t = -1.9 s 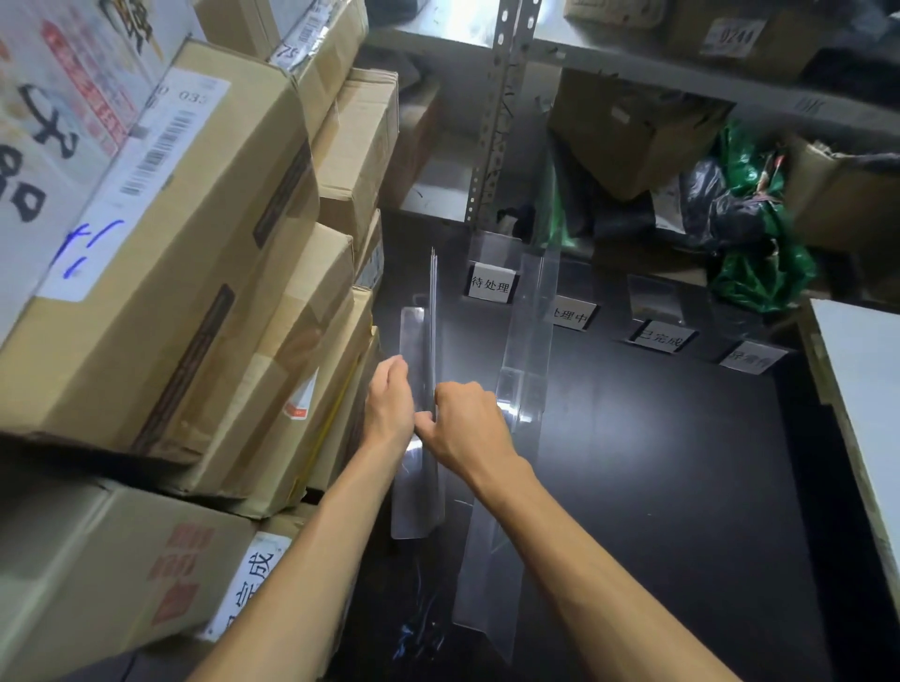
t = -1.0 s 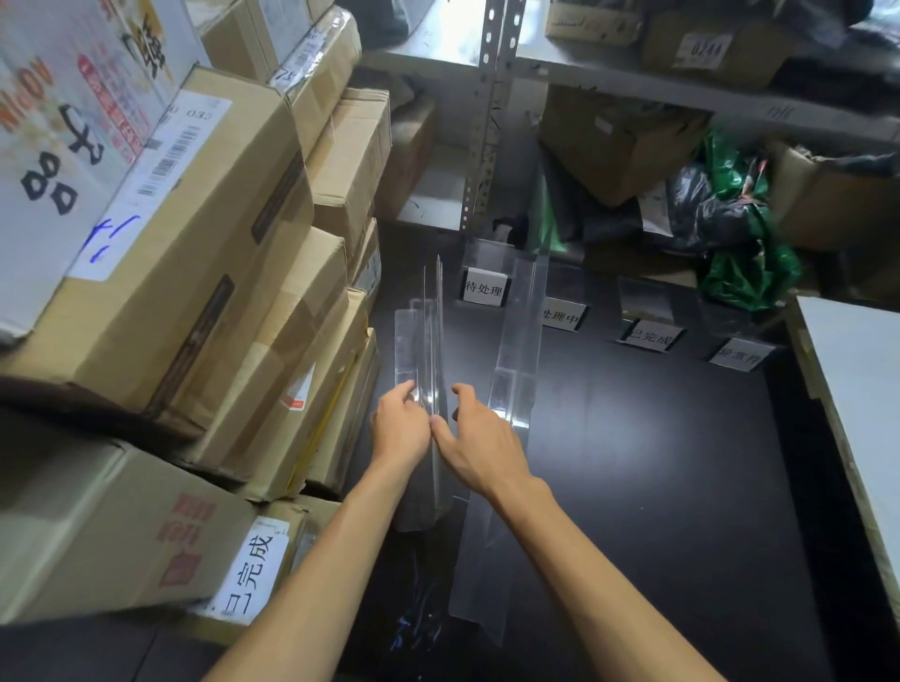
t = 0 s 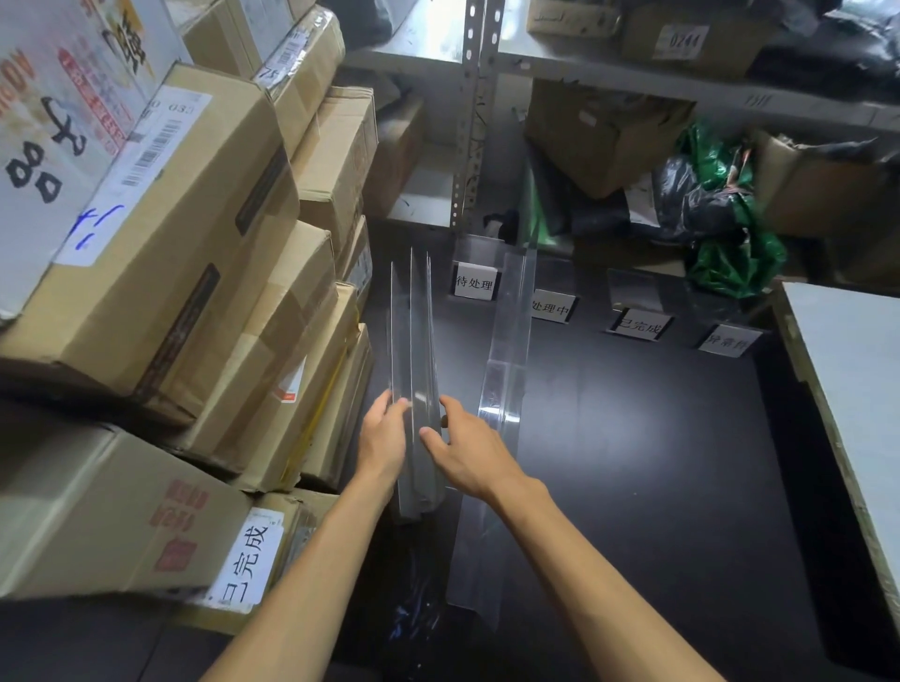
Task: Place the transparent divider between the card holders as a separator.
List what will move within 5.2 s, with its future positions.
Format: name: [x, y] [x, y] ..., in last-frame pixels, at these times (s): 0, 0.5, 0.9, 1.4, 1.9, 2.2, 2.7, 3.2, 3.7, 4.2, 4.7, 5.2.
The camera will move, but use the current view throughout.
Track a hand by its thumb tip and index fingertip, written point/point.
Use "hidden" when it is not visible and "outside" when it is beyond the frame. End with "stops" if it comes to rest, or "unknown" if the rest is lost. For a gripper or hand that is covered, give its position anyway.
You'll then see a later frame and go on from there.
clear plastic L-shaped divider: [399, 387] [397, 341] [412, 239] [638, 253] [609, 320] [592, 333] [592, 343] stops
clear plastic L-shaped divider: hidden hidden hidden hidden hidden hidden hidden hidden [414, 384] [410, 385] [492, 230] [646, 372]
left hand: [411, 392]/[400, 385] [391, 374]/[390, 354] [423, 285]/[411, 245] [694, 256]/[679, 256] [639, 315]/[633, 305] [623, 321]/[618, 312] [615, 325]/[605, 315] [496, 273]/[519, 258] [394, 361]/[402, 354] [399, 331]/[409, 332] [529, 150]/[546, 157] [735, 302]/[745, 314]
right hand: [423, 425]/[440, 396] [417, 422]/[433, 430] [422, 390]/[432, 367] [655, 287]/[633, 268] [649, 319]/[623, 313] [621, 330]/[605, 324] [631, 329]/[624, 326] [518, 290]/[519, 283] [430, 369]/[434, 355] [414, 343]/[416, 320] [503, 177]/[516, 135] [678, 281]/[643, 280]

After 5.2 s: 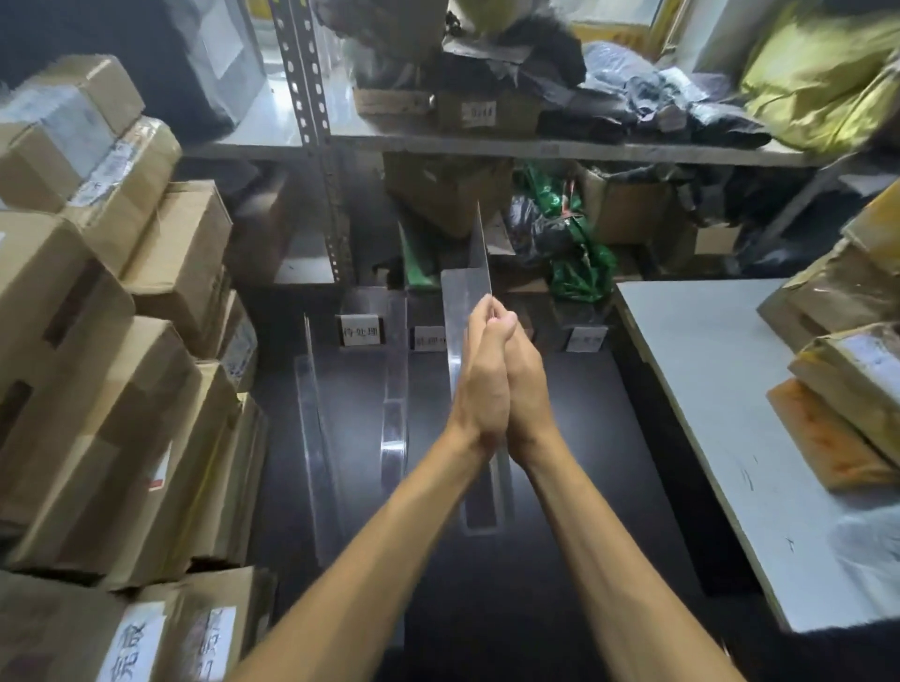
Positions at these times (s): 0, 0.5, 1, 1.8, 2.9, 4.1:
clear plastic L-shaped divider: [474, 387] [482, 517] [494, 533] [500, 519] [501, 524] [492, 476]
left hand: [508, 321]/[526, 327] [520, 464]/[514, 449] [496, 461]/[481, 442] [521, 470]/[523, 417] [534, 463]/[511, 412] [290, 432]/[294, 419]
right hand: [479, 309]/[472, 309] [491, 476]/[480, 457] [510, 457]/[520, 450] [513, 412]/[493, 391] [504, 402]/[527, 378] [319, 439]/[319, 426]

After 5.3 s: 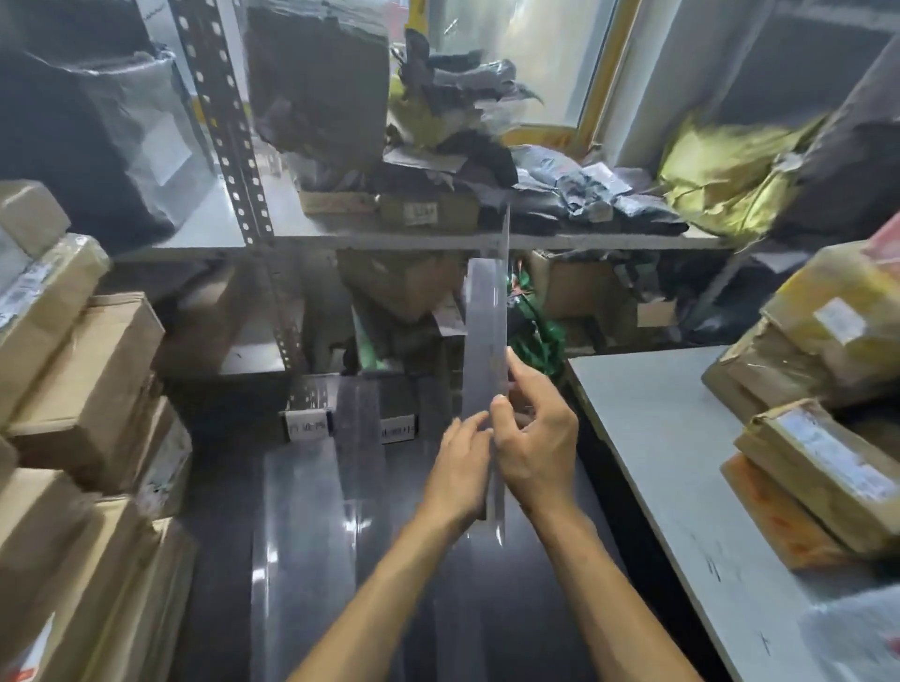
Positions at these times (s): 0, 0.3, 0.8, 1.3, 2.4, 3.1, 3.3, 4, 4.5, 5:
clear plastic L-shaped divider: [487, 380] [530, 419] [513, 445] [514, 445] [509, 452] stops
left hand: [491, 427]/[500, 423] [540, 444]/[547, 446] [516, 423]/[545, 441] [521, 432]/[547, 443] [264, 575]/[242, 554] [244, 588]/[245, 574] [242, 593]/[248, 572] [236, 600]/[249, 586] [214, 564]/[225, 557] [217, 581]/[230, 577]
right hand: [502, 394]/[507, 344] [557, 421]/[559, 383] [527, 427]/[529, 399] [528, 433]/[529, 406] [390, 432]/[389, 440] [377, 412]/[381, 411] [351, 399]/[356, 385] [238, 508]/[259, 503] [223, 554]/[237, 539] [233, 539]/[244, 556]

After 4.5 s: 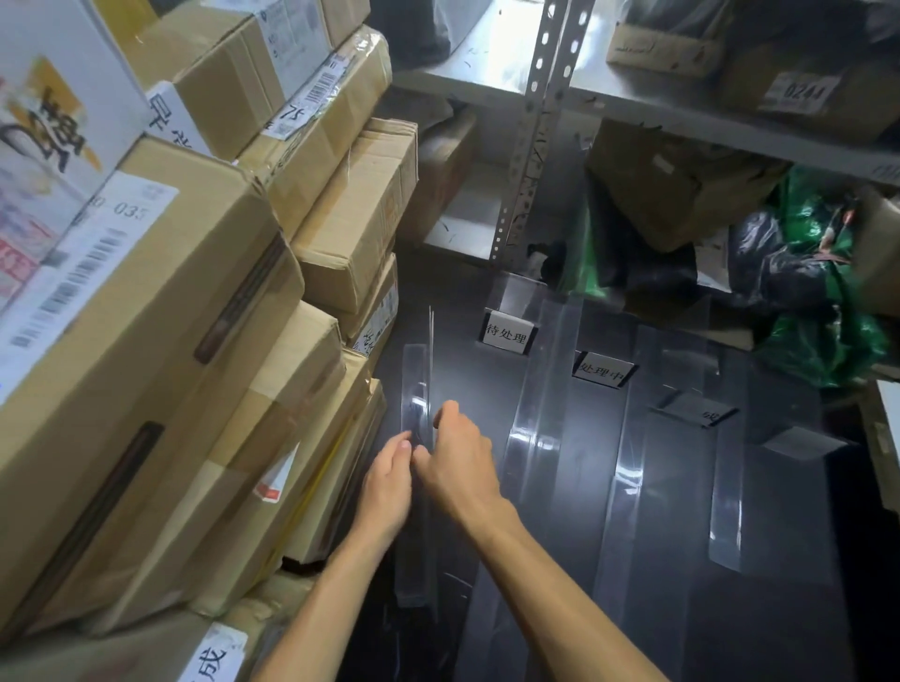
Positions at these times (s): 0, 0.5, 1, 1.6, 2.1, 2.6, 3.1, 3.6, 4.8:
clear plastic L-shaped divider: [416, 464] [418, 457] [413, 432] [498, 438] [636, 452] [792, 625] outside outside outside
left hand: [405, 441]/[410, 433] [406, 459]/[411, 454] [397, 460]/[398, 439] [446, 448]/[444, 459] [581, 402]/[595, 398] outside outside/[812, 646] outside/[811, 640] [757, 608]/[773, 593]
right hand: [422, 442]/[436, 432] [436, 434]/[443, 456] [428, 415]/[430, 419] [552, 415]/[545, 433] [809, 463]/[777, 455] outside outside outside [812, 652]/[823, 634]

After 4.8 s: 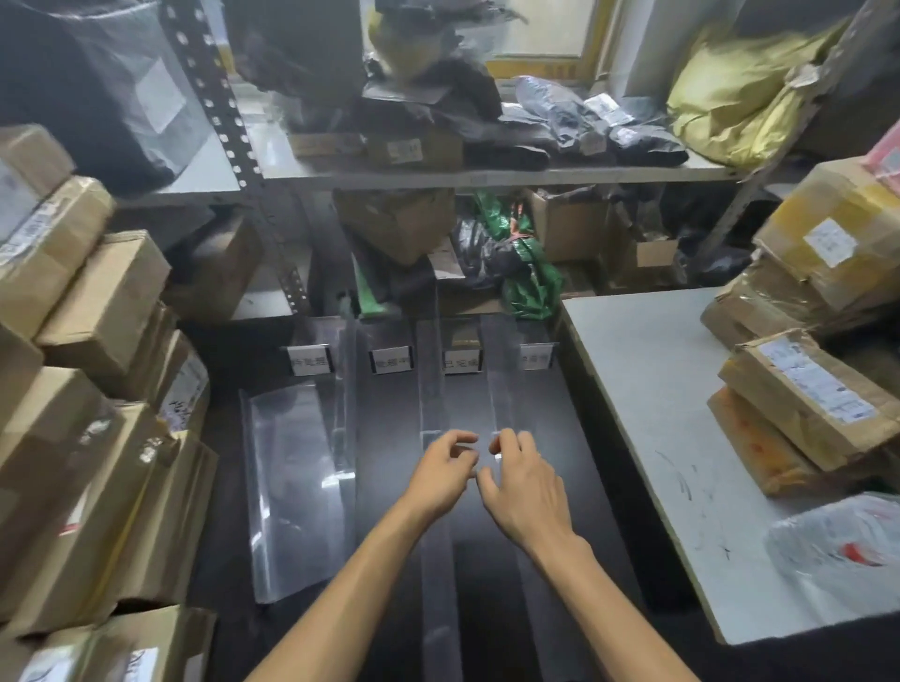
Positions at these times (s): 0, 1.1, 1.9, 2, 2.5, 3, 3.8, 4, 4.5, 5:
clear plastic L-shaped divider: hidden [303, 485] [254, 498] [248, 482] [262, 472] [282, 462] [601, 409] [609, 392] [589, 395] [586, 389]
clear plastic L-shaped divider: hidden hidden hidden hidden [291, 545] [283, 481] stops
left hand: [470, 454]/[480, 441] [245, 505]/[245, 486] [236, 476]/[229, 469] [236, 476]/[228, 466] [259, 495]/[244, 472] [266, 473]/[255, 450] [552, 418]/[576, 403] [566, 399]/[569, 378] [592, 382]/[598, 375] [598, 370]/[604, 369]
right hand: [483, 456]/[492, 444] [291, 457]/[325, 449] [235, 451]/[243, 467] [232, 446]/[240, 456] [251, 446]/[258, 463] [283, 432]/[293, 437] [641, 371]/[638, 352] [639, 359]/[635, 344] [609, 354]/[605, 351] [597, 353]/[593, 345]

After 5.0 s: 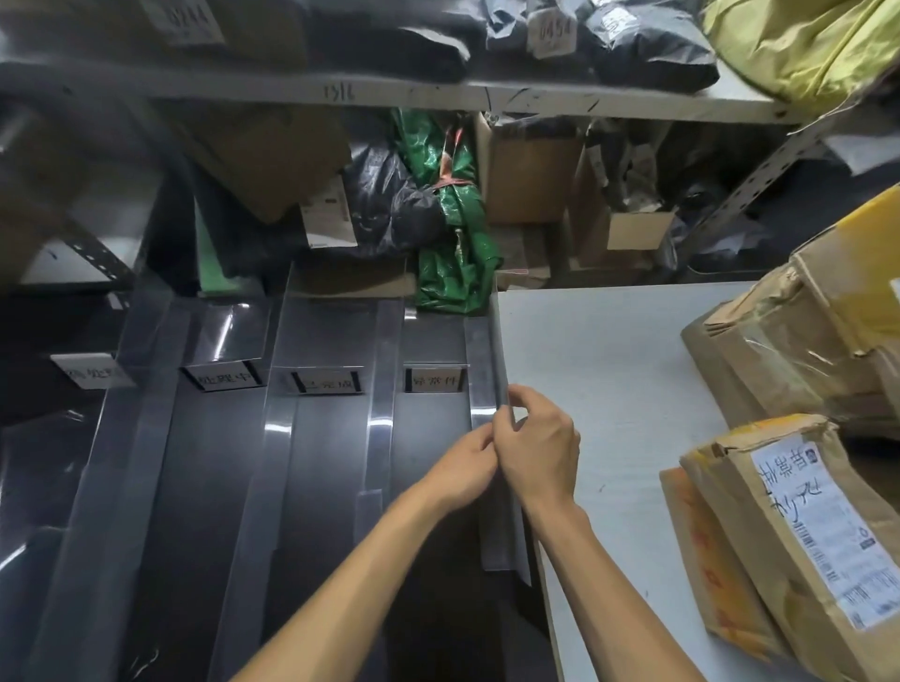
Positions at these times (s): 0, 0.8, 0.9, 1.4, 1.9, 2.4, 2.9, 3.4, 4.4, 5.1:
clear plastic L-shaped divider: [35, 541] [35, 541] [35, 541] [35, 541] [35, 541] [35, 541] [35, 541] [44, 569] [383, 512] [519, 644]
left hand: [504, 431]/[518, 420] [516, 416]/[518, 407] [513, 420]/[526, 410] [503, 433]/[497, 411] [457, 498]/[483, 461] outside outside outside outside [383, 595]/[383, 550]
right hand: [504, 407]/[504, 388] [513, 397]/[520, 365] [510, 399]/[520, 366] [507, 417]/[531, 382] [476, 489]/[474, 449] outside outside outside outside outside/[556, 661]

